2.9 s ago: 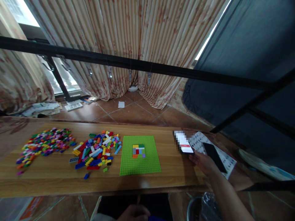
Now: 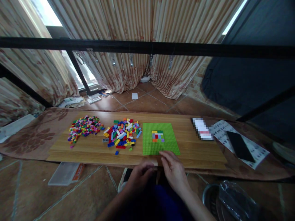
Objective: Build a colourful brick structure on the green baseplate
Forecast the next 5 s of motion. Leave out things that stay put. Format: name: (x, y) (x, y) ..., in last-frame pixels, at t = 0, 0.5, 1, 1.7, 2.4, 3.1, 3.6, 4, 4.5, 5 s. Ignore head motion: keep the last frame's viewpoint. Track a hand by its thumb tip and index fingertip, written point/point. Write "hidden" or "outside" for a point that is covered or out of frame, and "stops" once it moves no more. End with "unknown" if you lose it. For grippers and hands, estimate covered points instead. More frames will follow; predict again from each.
left hand: (158, 166)/(157, 156) (159, 148)/(156, 136) (158, 151)/(155, 139) (158, 150)/(156, 139) (158, 151)/(157, 140) (158, 151)/(157, 139) (158, 150)/(157, 139) (158, 150)/(158, 139) (158, 150)/(157, 143) (155, 148)/(154, 139)
right hand: (162, 157)/(157, 152) (165, 143)/(163, 138) (165, 142)/(162, 136) (163, 141)/(161, 136) (163, 142)/(161, 137) (163, 142)/(161, 136) (161, 141)/(161, 136) (161, 141)/(161, 136) (165, 142)/(162, 137) (169, 142)/(165, 139)

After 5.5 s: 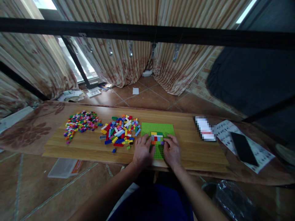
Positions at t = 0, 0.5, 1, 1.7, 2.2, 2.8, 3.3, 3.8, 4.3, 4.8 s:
left hand: (154, 146)/(153, 138) (154, 147)/(154, 138) (153, 147)/(152, 138) (143, 146)/(145, 140) (112, 153)/(110, 146) (129, 141)/(118, 128) (131, 136)/(125, 123) (140, 125)/(141, 123) (136, 127)/(136, 124) (128, 145)/(126, 136)
right hand: (166, 142)/(162, 140) (165, 143)/(161, 141) (167, 141)/(162, 139) (148, 143)/(152, 131) (152, 142)/(153, 135) stops

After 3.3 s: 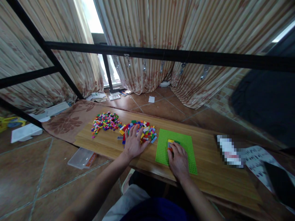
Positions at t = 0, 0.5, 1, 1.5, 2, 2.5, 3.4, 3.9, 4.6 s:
grey brick: (120, 138) (120, 138) (120, 138) (120, 138) (121, 138) (121, 137) (116, 133) (118, 135) (119, 135)
left hand: (148, 141)/(144, 128) (158, 133)/(158, 131) (154, 134)/(154, 131) (145, 150)/(144, 140) (123, 142)/(119, 135) (119, 141)/(118, 133) (117, 136)/(115, 131) (118, 136)/(119, 133) (119, 136)/(119, 133)
right hand: (170, 150)/(169, 144) (170, 150)/(169, 144) (170, 150)/(169, 143) (170, 151)/(169, 144) (169, 151)/(169, 145) (169, 151)/(169, 145) (189, 150)/(185, 147) (187, 150)/(183, 147) (187, 150)/(182, 147)

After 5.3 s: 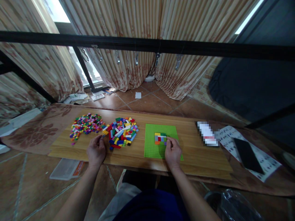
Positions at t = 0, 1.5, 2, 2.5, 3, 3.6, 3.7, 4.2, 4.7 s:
grey brick: (102, 137) (102, 137) (102, 137) (100, 137) (140, 143) (156, 138) (169, 138) (163, 133) (161, 134)
left hand: (102, 139)/(103, 135) (103, 139)/(103, 135) (103, 139)/(103, 136) (100, 139)/(100, 136) (136, 142)/(137, 139) (155, 142)/(156, 137) (154, 139)/(155, 134) (155, 137)/(159, 129) (154, 137)/(158, 128)
right hand: (169, 140)/(166, 139) (169, 141)/(165, 139) (168, 141)/(165, 139) (168, 141)/(165, 139) (166, 142)/(163, 139) (166, 145)/(163, 141) (169, 141)/(167, 137) (165, 136)/(163, 131) (162, 136)/(159, 130)

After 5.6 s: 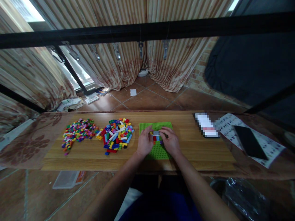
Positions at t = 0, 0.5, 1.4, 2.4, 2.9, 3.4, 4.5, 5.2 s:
grey brick: (156, 133) (156, 133) (156, 133) (159, 131) (161, 129) (164, 128) stops
left hand: (150, 135)/(153, 127) (151, 134)/(154, 128) (148, 131)/(150, 126) (150, 136)/(154, 127) (148, 135)/(152, 127) (148, 138)/(152, 127) (159, 141)/(156, 129) (162, 146)/(161, 129)
right hand: (161, 133)/(158, 132) (160, 133)/(158, 131) (158, 134)/(156, 130) (162, 132)/(160, 131) (164, 131)/(163, 130) (167, 130)/(165, 128) stops

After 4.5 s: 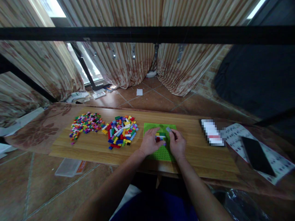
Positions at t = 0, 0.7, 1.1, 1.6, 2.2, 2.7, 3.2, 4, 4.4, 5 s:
grey brick: (168, 130) (169, 129) (168, 129) (164, 130) (160, 134) (160, 134) (160, 134) (167, 132) (135, 144) (131, 134)
left hand: (162, 142)/(161, 130) (165, 147)/(166, 131) (164, 147)/(166, 131) (153, 131)/(153, 125) (153, 132)/(155, 126) (153, 133)/(155, 127) (153, 133)/(155, 127) (140, 142)/(142, 134) (111, 151)/(111, 144) (108, 147)/(107, 140)
right hand: (171, 132)/(169, 130) (171, 133)/(169, 130) (171, 132)/(169, 130) (167, 134)/(165, 131) (163, 135)/(161, 132) (161, 137)/(163, 134) (161, 138)/(160, 132) (166, 135)/(168, 130) (135, 147)/(134, 140) (130, 135)/(130, 131)

